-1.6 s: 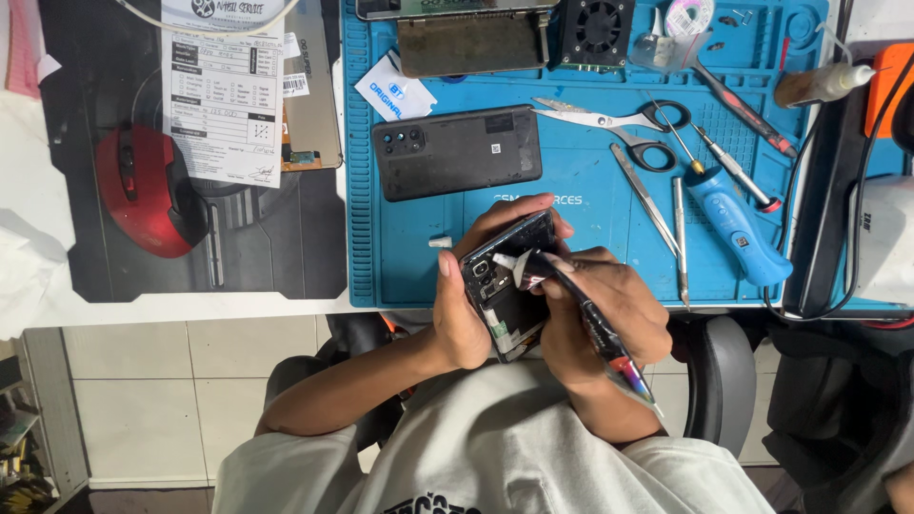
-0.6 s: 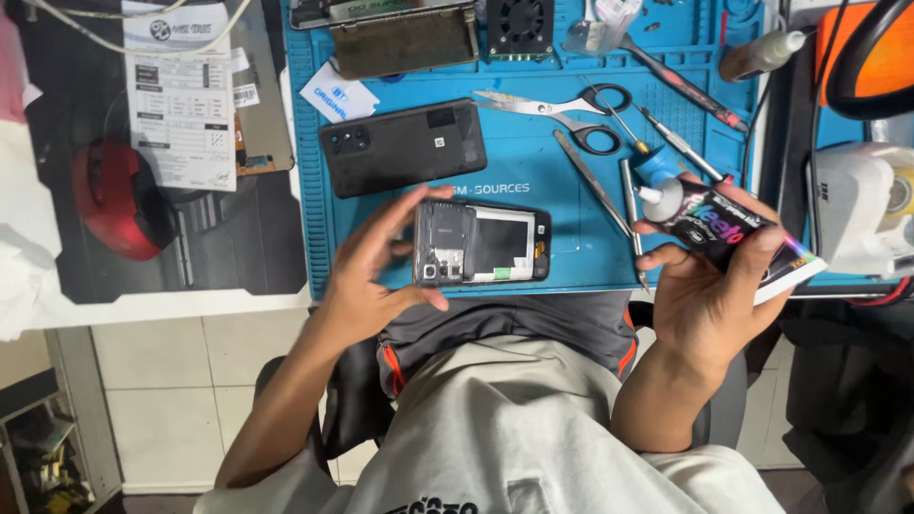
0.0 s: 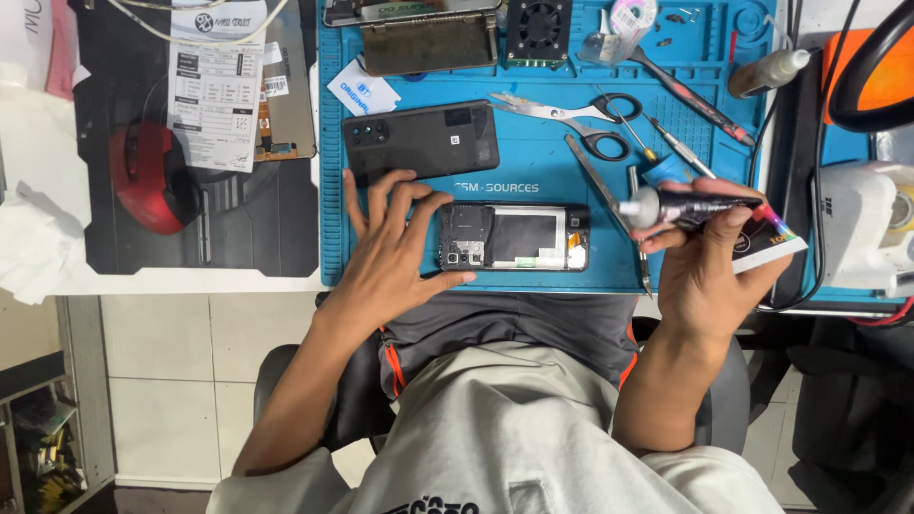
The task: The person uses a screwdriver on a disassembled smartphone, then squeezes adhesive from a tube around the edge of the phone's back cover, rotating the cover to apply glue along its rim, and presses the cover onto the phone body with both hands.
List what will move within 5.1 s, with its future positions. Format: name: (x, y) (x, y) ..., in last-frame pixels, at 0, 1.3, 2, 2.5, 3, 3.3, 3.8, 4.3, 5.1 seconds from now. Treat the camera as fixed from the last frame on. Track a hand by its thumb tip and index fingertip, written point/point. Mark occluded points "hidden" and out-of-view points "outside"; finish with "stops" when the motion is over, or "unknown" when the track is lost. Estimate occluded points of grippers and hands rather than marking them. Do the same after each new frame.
black phone back cover: (421, 143) (449, 124) (431, 191) (470, 261) (469, 261) (468, 265) (469, 265) (469, 260) (470, 257)
black adhesive tube: (711, 218) (692, 220) (644, 226) (550, 260) (504, 270) (505, 268) (504, 268) (515, 256) (530, 247)
left hand: (471, 285)/(441, 202) (376, 180)/(319, 55) (314, 170)/(391, 78) (377, 215)/(502, 158) (382, 228)/(496, 163) (381, 231)/(496, 165) (384, 227)/(501, 166) (382, 227)/(498, 166) (381, 224)/(494, 158)
right hand: (755, 209)/(708, 197) (718, 190)/(713, 179) (655, 240)/(643, 201) (525, 261)/(566, 232) (476, 264)/(520, 239) (480, 263)/(523, 238) (482, 259)/(520, 238) (493, 251)/(529, 229) (507, 241)/(542, 223)

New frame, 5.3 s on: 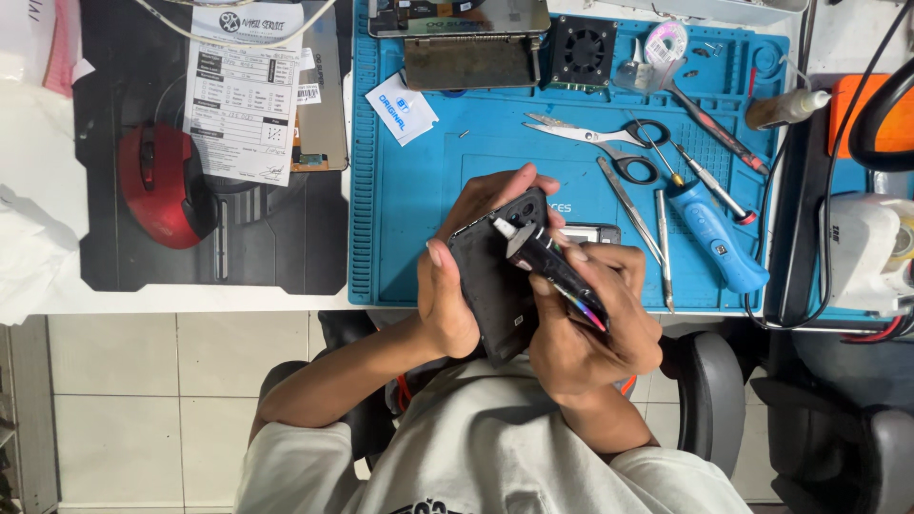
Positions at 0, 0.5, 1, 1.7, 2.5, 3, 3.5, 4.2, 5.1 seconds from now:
black phone back cover: (500, 277) (501, 275) (501, 276) (504, 276) (503, 275) (499, 273) (488, 267) (477, 268) (467, 263)
black adhesive tube: (556, 273) (572, 261) (576, 263) (592, 255) (591, 259) (585, 265) (578, 268) (572, 273) (564, 277)
left hand: (426, 245)/(529, 178) (424, 246)/(524, 177) (428, 247)/(523, 175) (428, 250)/(523, 177) (428, 248)/(518, 178) (418, 254)/(506, 175) (400, 251)/(492, 170) (387, 275)/(473, 173) (378, 269)/(459, 169)
right hand: (534, 264)/(576, 248) (547, 253)/(589, 237) (555, 254)/(596, 236) (568, 245)/(611, 228) (568, 245)/(613, 232) (561, 251)/(606, 239) (557, 257)/(600, 244) (551, 259)/(597, 248) (542, 263)/(583, 251)

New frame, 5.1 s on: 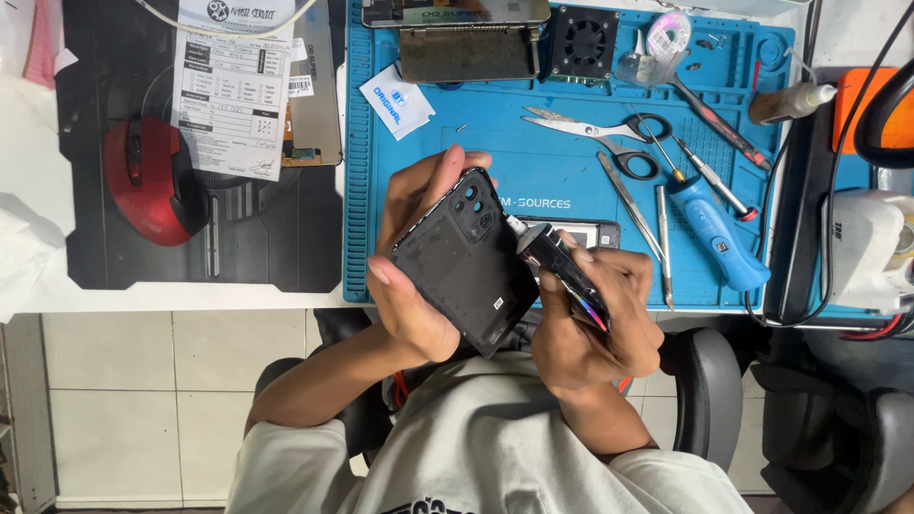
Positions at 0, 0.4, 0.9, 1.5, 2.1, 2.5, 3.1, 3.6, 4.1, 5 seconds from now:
black phone back cover: (464, 261) (455, 259) (442, 252) (418, 242) (388, 236) (365, 234) (352, 233) (346, 231) (343, 229) (334, 227)
black adhesive tube: (563, 274) (558, 276) (554, 280) (548, 287) (547, 296) (546, 299) (547, 302) (541, 313) (535, 323) (522, 353)
left hand: (373, 267)/(456, 164) (354, 261)/(440, 157) (334, 259)/(422, 147) (292, 256)/(383, 133) (248, 257)/(334, 128) (208, 268)/(294, 132) (195, 275)/(270, 141) (192, 278)/(260, 143) (187, 277)/(251, 142) (168, 283)/(234, 145)
right hand: (540, 260)/(582, 248) (534, 262)/(573, 252) (530, 267)/(568, 255) (526, 274)/(563, 259) (524, 283)/(559, 267) (525, 286)/(558, 271) (527, 290)/(558, 275) (521, 300)/(552, 284) (511, 311)/(543, 295) (502, 348)/(529, 326)

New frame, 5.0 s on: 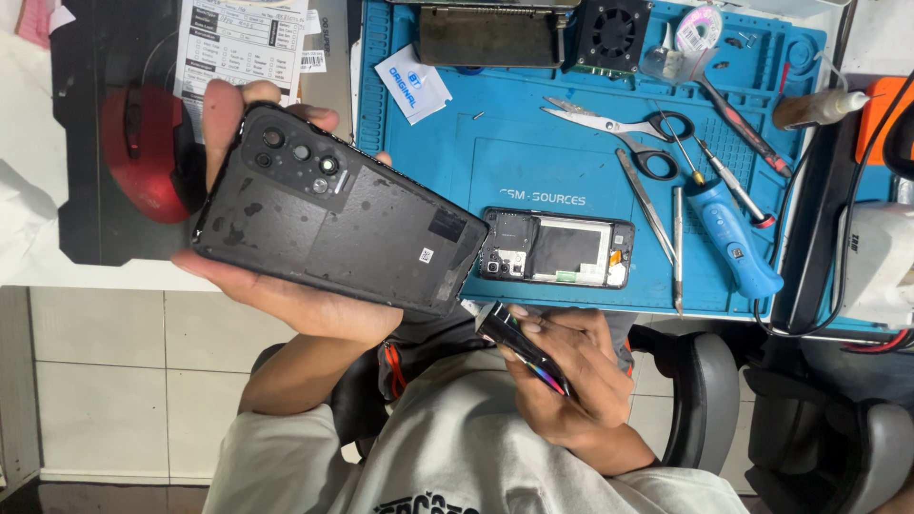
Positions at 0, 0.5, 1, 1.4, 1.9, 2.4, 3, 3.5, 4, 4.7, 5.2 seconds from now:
black phone back cover: (340, 211) (339, 210) (483, 238) (499, 242) (500, 237) (494, 232) (483, 231) (475, 228) (459, 220) (435, 205) (405, 188)
black adhesive tube: (524, 350) (523, 357) (551, 314) (532, 292) (525, 282) (525, 283) (522, 290) (518, 296) (513, 302) (510, 304) (506, 303)
left hand: (165, 262)/(238, 120) (166, 249)/(237, 107) (381, 214)/(521, 146) (404, 230)/(542, 160) (399, 240)/(533, 146) (395, 234)/(526, 139) (381, 230)/(512, 123) (371, 226)/(497, 110) (348, 220)/(469, 105) (308, 211)/(417, 79) (269, 210)/(358, 60)
right hand: (503, 343)/(534, 323) (501, 356)/(531, 334) (529, 314)/(571, 292) (508, 284)/(550, 258) (505, 275)/(543, 253) (504, 274)/(539, 255) (501, 280)/(532, 261) (500, 290)/(527, 269) (494, 296)/(523, 274) (489, 304)/(516, 280) (486, 303)/(515, 282)

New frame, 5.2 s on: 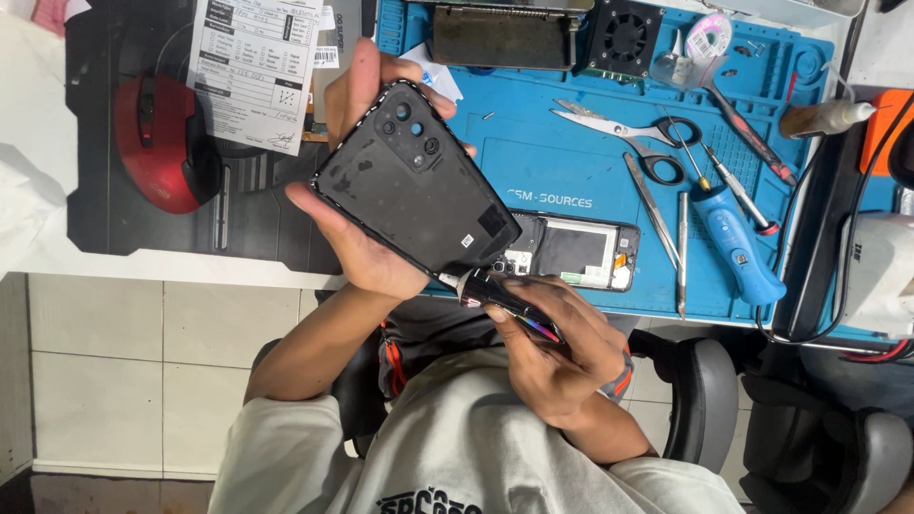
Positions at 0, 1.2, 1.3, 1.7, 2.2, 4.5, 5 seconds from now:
black phone back cover: (414, 186) (345, 168) (345, 168) (359, 168) (430, 208) (481, 231) (503, 270)
black adhesive tube: (510, 303) (510, 301) (511, 301) (574, 302) (651, 245) (555, 142) (555, 142)
left hand: (280, 202)/(371, 57) (189, 216)/(233, 41) (189, 216)/(235, 45) (200, 199)/(268, 38) (285, 184)/(451, 89) (409, 132)/(540, 157) (432, 191)/(543, 194)
right hand: (490, 303)/(519, 282) (493, 297)/(520, 277) (495, 297)/(521, 277) (566, 303)/(581, 279) (632, 247)/(653, 225) unknown

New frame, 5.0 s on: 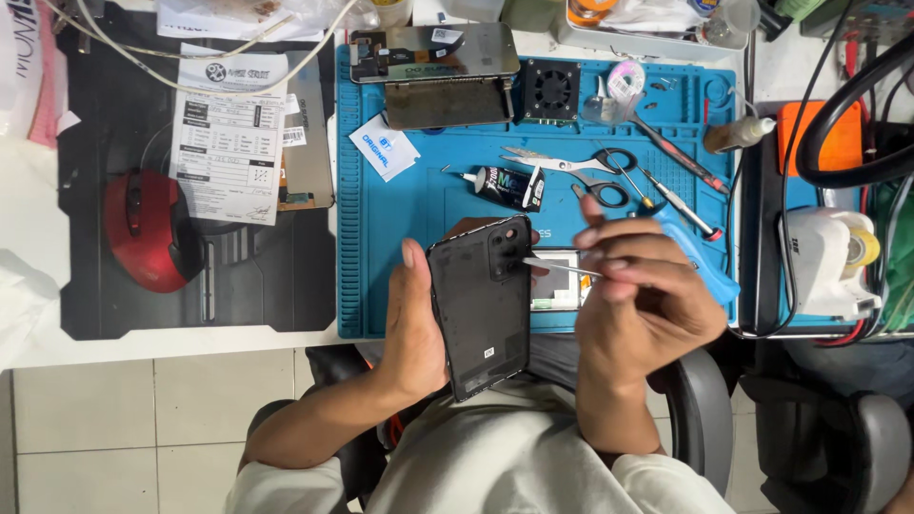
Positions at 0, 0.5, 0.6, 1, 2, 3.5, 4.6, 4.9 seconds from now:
black phone back cover: (481, 306) (487, 303) (488, 304) (493, 303) (490, 302) (475, 294) (471, 294) (454, 288)
thin cleaning swab: (563, 267) (550, 252) (549, 250) (554, 255) (550, 245) (544, 220) hidden hidden
left hand: (404, 242)/(509, 230) (414, 248)/(518, 234) (415, 249)/(519, 233) (442, 265)/(526, 238) (437, 259)/(518, 232) (404, 211)/(505, 226) (401, 216)/(507, 224) (387, 205)/(495, 223)
right hand: (609, 283)/(610, 267) (591, 260)/(605, 258) (589, 260)/(604, 257) (575, 254)/(594, 258) (585, 238)/(601, 247) (580, 206)/(585, 215) outside unknown

